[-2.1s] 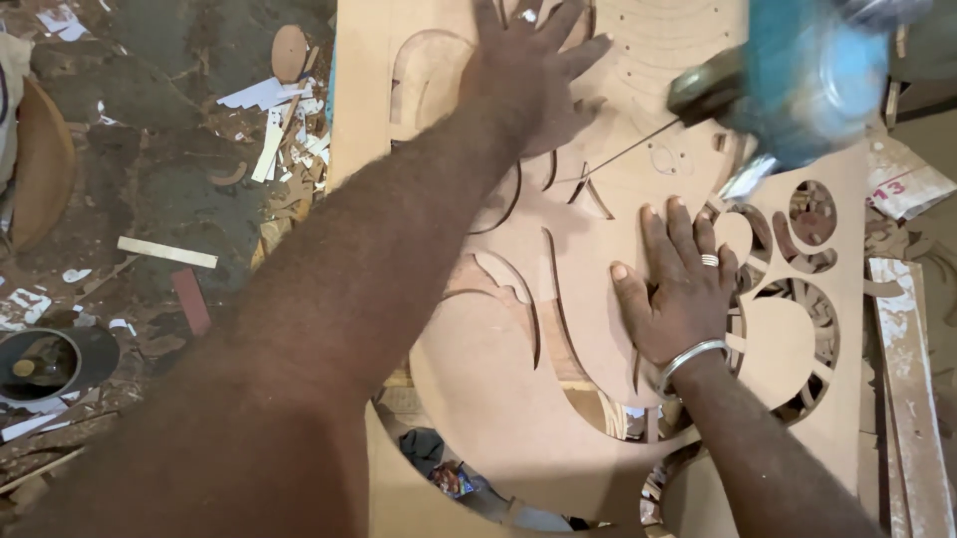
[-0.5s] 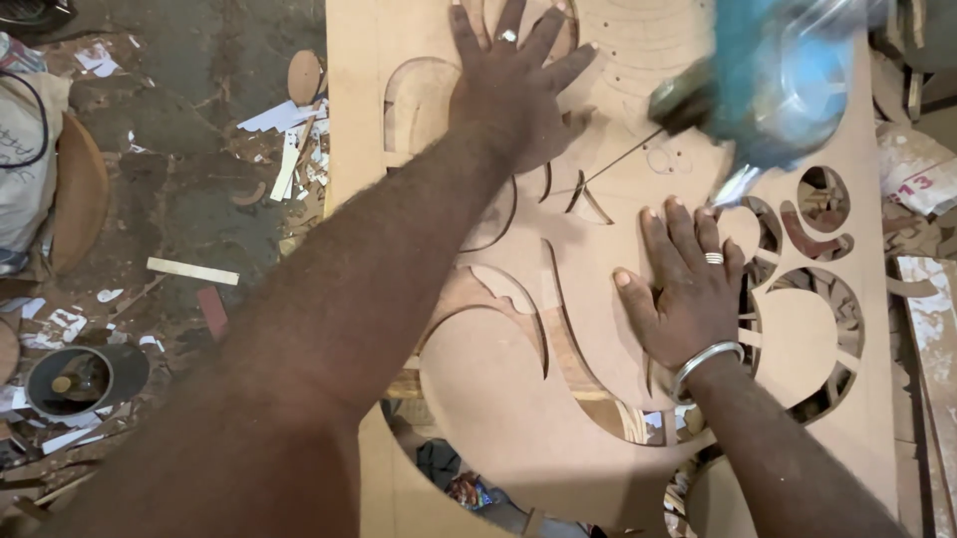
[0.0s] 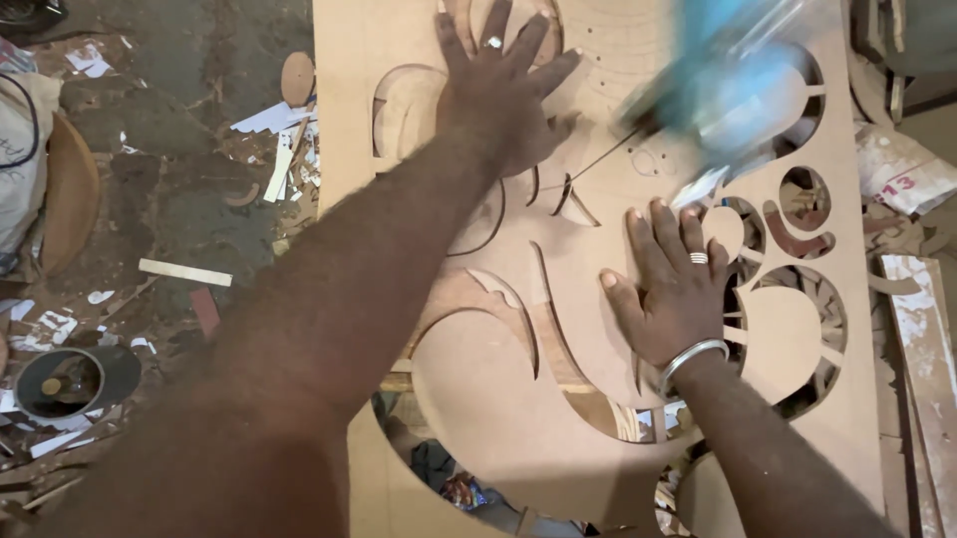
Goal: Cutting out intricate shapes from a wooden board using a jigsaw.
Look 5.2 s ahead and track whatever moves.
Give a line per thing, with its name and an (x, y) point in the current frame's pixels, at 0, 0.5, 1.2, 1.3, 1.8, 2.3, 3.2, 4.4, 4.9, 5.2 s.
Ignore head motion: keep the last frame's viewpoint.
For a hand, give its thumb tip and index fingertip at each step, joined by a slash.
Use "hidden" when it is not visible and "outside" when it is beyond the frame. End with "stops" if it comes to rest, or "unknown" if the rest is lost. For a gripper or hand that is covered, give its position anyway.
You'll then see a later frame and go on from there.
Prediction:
right hand: (608, 279)/(637, 214) (612, 278)/(640, 212) (624, 273)/(645, 206) (625, 273)/(649, 205) (594, 285)/(631, 219) (582, 296)/(619, 232) (587, 295)/(622, 229) (595, 281)/(626, 218) (605, 276)/(632, 211) (612, 275)/(635, 209)

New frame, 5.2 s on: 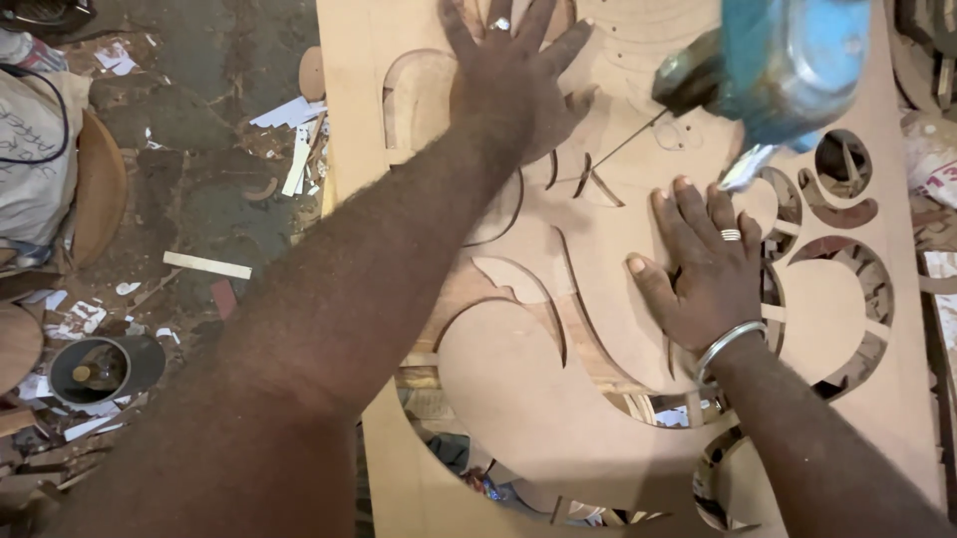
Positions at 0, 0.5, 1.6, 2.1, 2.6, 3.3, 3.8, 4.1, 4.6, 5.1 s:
left hand: (587, 92)/(581, 19) (589, 96)/(580, 23) (588, 98)/(570, 24) (584, 95)/(570, 22) (588, 93)/(569, 20) (587, 96)/(567, 25) (580, 98)/(564, 25) (581, 100)/(566, 28) (584, 95)/(564, 23) (584, 107)/(565, 35)
right hand: (635, 265)/(660, 194) (638, 267)/(664, 195) (657, 253)/(670, 188) (655, 253)/(669, 187) (658, 247)/(673, 179) (670, 247)/(680, 178) (677, 235)/(685, 169) (670, 241)/(681, 173) (676, 232)/(701, 205) (683, 234)/(692, 166)

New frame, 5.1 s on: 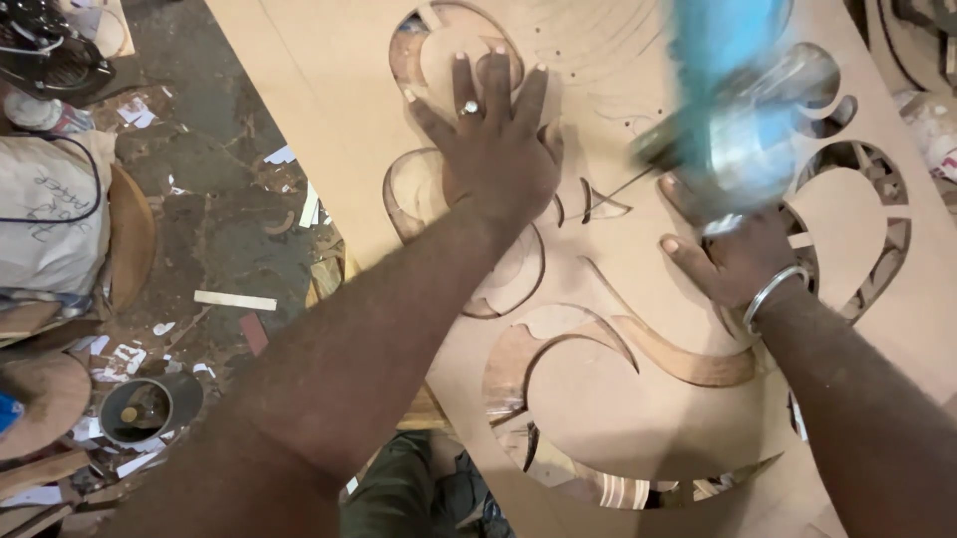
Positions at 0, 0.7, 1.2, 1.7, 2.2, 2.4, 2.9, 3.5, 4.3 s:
left hand: (557, 134)/(532, 71) (542, 149)/(526, 89) (546, 147)/(529, 90) (544, 146)/(528, 88) (543, 147)/(526, 89) (543, 145)/(528, 87) (495, 152)/(472, 80) (358, 161)/(372, 150) (325, 137)/(349, 130)
right hand: (667, 244)/(668, 178) (670, 246)/(695, 191) (670, 234)/(702, 169) (674, 242)/(692, 180) (672, 240)/(690, 177) (675, 239)/(688, 200) (679, 249)/(669, 210) (656, 258)/(666, 189) (659, 251)/(669, 186)

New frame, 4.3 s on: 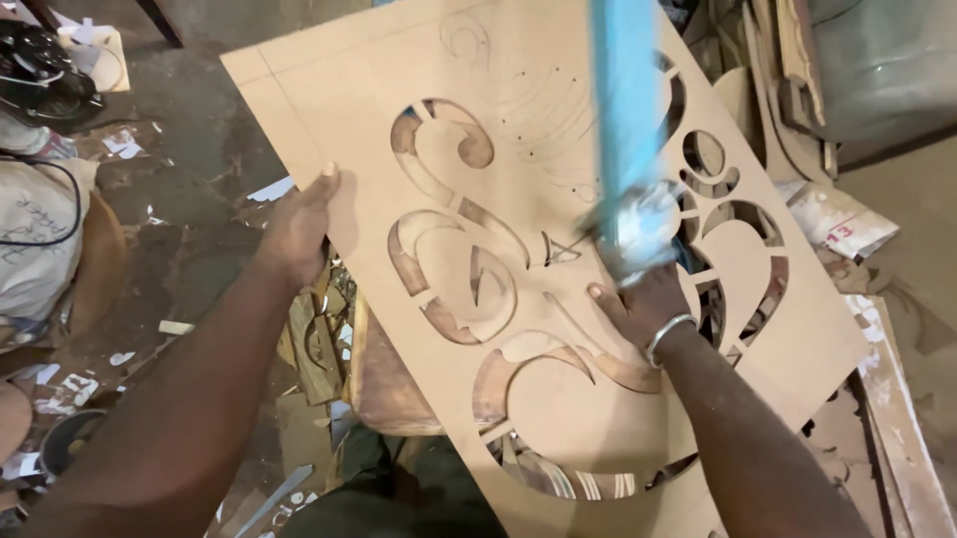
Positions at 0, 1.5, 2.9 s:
wooden board with ornate cutouts: (550, 229) (484, 250) (475, 246)
left hand: (333, 171)/(350, 167) (308, 468)/(326, 489) (258, 438)/(270, 429)
right hand: (591, 292)/(601, 243) (563, 254)/(553, 214) (764, 269)/(775, 273)

